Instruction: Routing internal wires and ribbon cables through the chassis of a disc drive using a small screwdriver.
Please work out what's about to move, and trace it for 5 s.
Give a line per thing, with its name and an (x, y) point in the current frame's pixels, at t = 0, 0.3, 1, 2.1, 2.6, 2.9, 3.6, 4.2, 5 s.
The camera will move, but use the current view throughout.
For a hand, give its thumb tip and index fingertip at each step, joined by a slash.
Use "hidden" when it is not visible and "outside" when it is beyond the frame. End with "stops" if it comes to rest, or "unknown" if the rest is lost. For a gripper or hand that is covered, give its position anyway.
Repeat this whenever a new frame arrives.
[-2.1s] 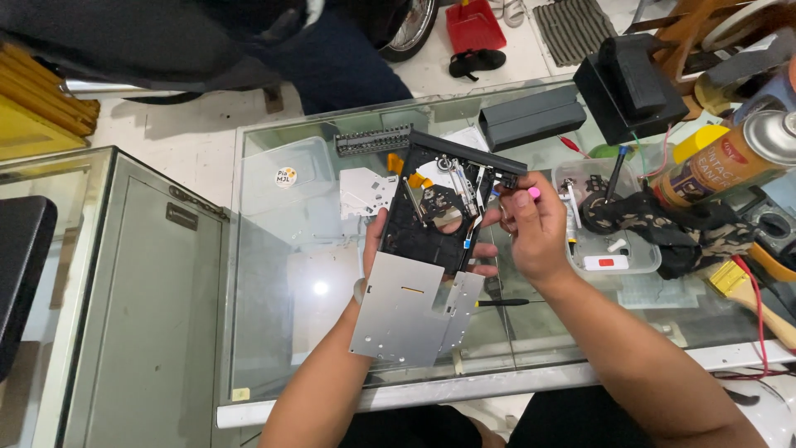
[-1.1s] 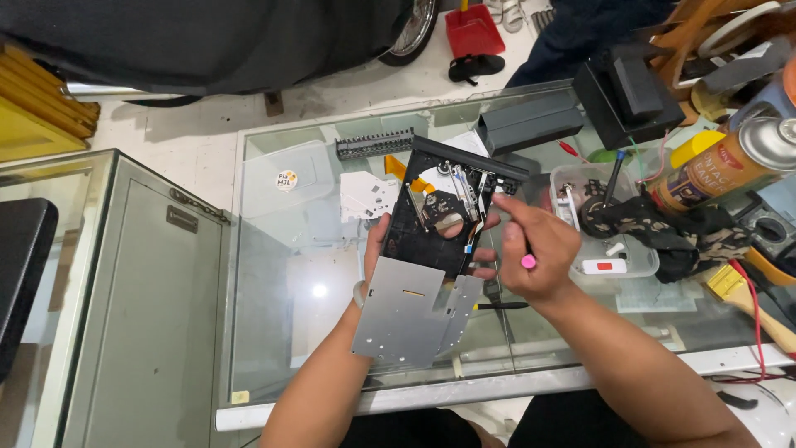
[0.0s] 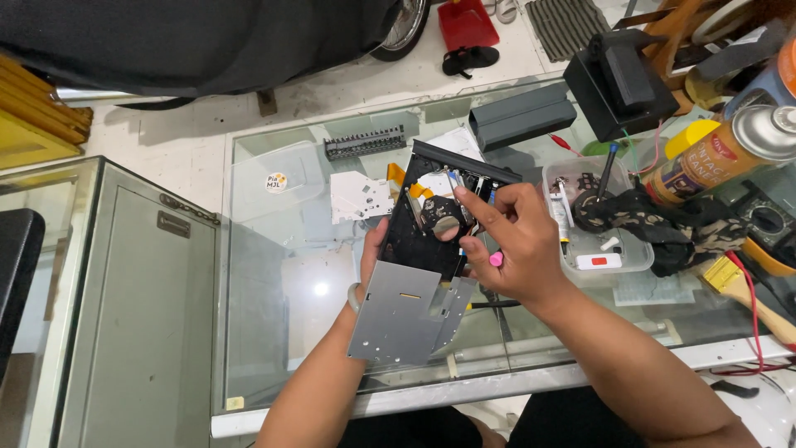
left hand: (382, 215)/(438, 203) (385, 216)/(442, 206) (377, 215)/(433, 206) (391, 216)/(453, 207) (383, 219)/(459, 215) (382, 221)/(454, 214) (381, 224)/(449, 220) (381, 220)/(445, 218) (379, 219)/(453, 211)

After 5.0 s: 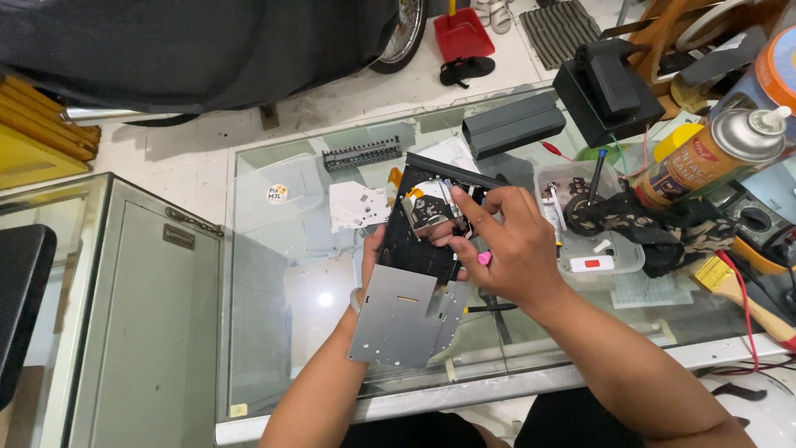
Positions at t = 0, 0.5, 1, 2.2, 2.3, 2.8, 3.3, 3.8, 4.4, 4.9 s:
small screwdriver with pink cap: (485, 258) (485, 256) (485, 256) (483, 262) (483, 259) (484, 258) (484, 259) (484, 260) (515, 217) (504, 223)
right hand: (454, 236)/(453, 193) (453, 234)/(453, 192) (457, 232)/(454, 191) (454, 239)/(446, 194) (454, 236)/(450, 193) (456, 235)/(452, 193) (456, 236)/(452, 193) (456, 237)/(453, 193) (465, 206)/(499, 153) (468, 209)/(478, 171)

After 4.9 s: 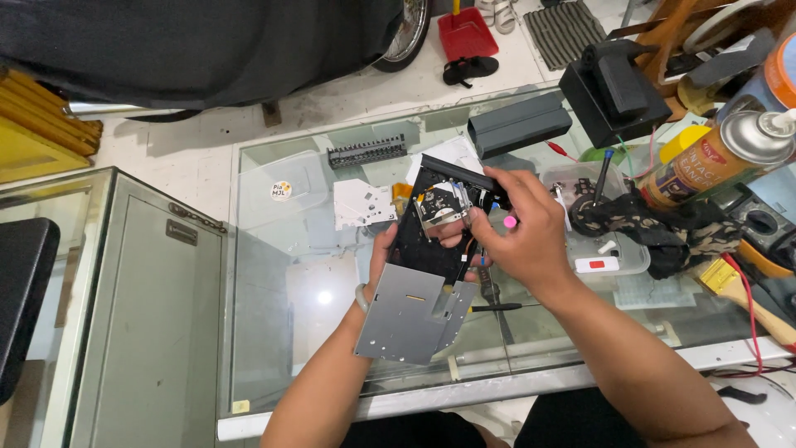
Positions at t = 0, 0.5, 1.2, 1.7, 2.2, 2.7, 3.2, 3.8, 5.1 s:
black and silver slim disc drive: (428, 263) (429, 263) (429, 263) (429, 263) (429, 263) (429, 263) (427, 264) (428, 264) (432, 192)
small screwdriver with pink cap: (510, 223) (509, 221) (505, 222) (506, 221) (504, 220) (505, 220) (504, 221) (504, 221) (509, 177)
left hand: (393, 225)/(459, 215) (390, 224)/(462, 218) (388, 222)/(462, 221) (391, 217)/(461, 218) (390, 219)/(463, 216) (387, 222)/(459, 222) (388, 225)/(457, 220) (390, 221)/(461, 220) (348, 216)/(409, 210)
right hand: (473, 208)/(484, 170) (475, 208)/(482, 169) (468, 215)/(483, 168) (473, 214)/(484, 172) (473, 212)/(483, 171) (476, 213)/(481, 172) (472, 213)/(480, 170) (482, 209)/(480, 171) (494, 186)/(484, 178)

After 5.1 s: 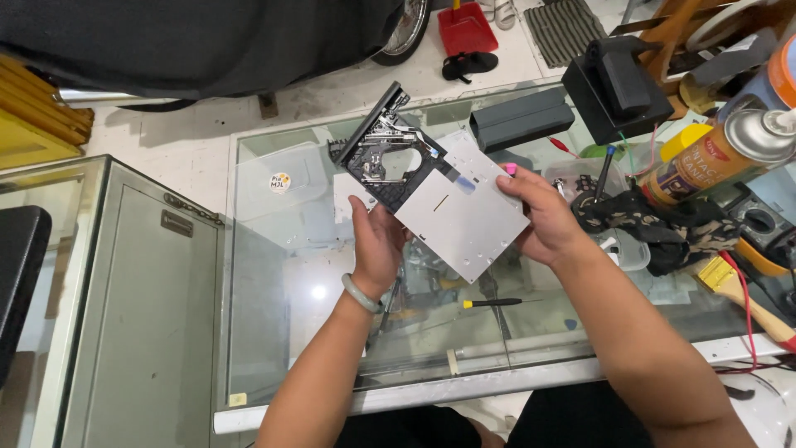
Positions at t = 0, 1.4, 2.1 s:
black and silver slim disc drive: (435, 187) (440, 149) (381, 156)
small screwdriver with pink cap: (512, 173) (557, 151) (442, 248)
left hand: (351, 210)/(411, 205) (330, 182)/(352, 190) (311, 184)/(330, 192)
right hand: (497, 181)/(488, 174) (527, 148)/(531, 132) (444, 233)/(437, 218)

